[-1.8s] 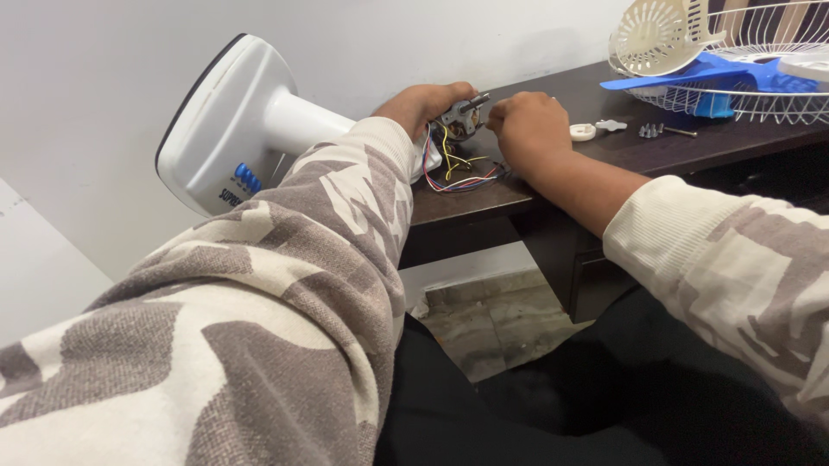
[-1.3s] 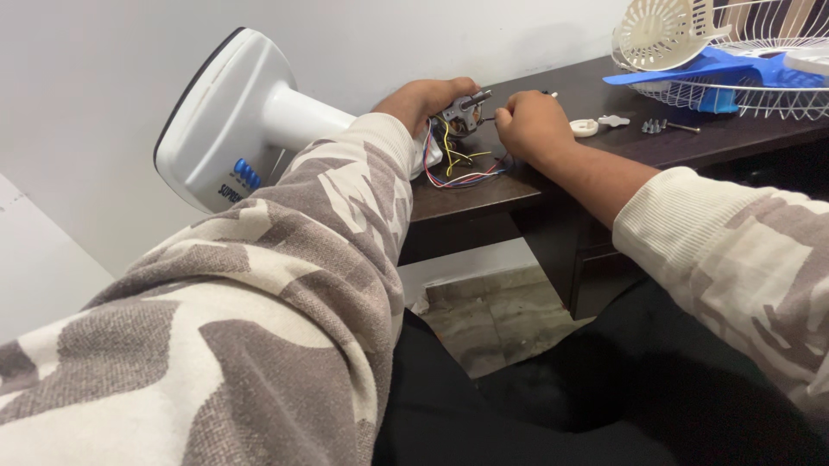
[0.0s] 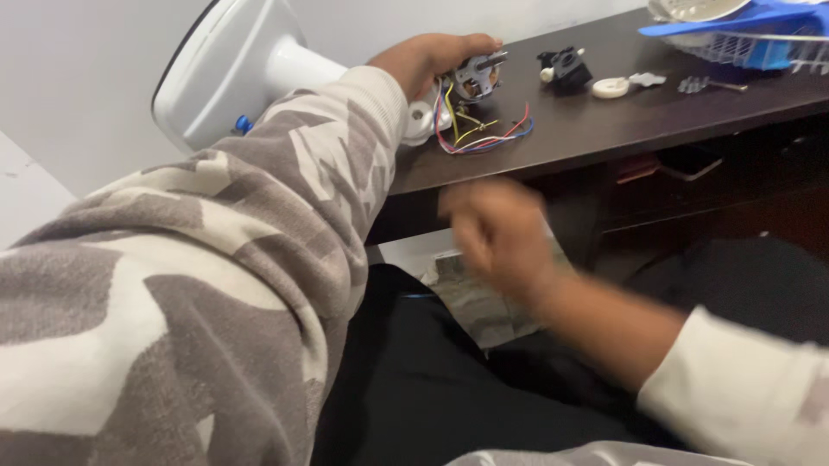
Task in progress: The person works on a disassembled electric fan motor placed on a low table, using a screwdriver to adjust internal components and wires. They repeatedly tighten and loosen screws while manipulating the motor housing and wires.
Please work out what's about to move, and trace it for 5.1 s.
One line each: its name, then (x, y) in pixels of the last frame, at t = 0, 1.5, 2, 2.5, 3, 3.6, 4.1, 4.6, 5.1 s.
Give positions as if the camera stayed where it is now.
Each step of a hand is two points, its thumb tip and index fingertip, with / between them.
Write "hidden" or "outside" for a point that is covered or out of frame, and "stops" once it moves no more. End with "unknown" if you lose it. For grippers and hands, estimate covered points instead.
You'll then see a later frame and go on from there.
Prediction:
thin blue screwdriver: hidden (484, 308) (523, 46) (522, 44) (519, 49) (519, 54) (514, 60) (511, 74) (507, 70)
left hand: (503, 37)/(500, 67) (505, 31)/(502, 59) (491, 33)/(492, 59) (491, 29)/(494, 58) (496, 28)/(498, 59) (493, 32)/(496, 63) (492, 33)/(491, 62) (487, 30)/(485, 59) (488, 33)/(484, 61)
right hand: (469, 212)/(462, 202) (481, 268)/(477, 267) (531, 27)/(540, 31) (532, 27)/(538, 33) (523, 32)/(533, 36) (521, 37)/(532, 38) (518, 47)/(529, 46) (517, 83)/(522, 74) (512, 71)/(511, 70)

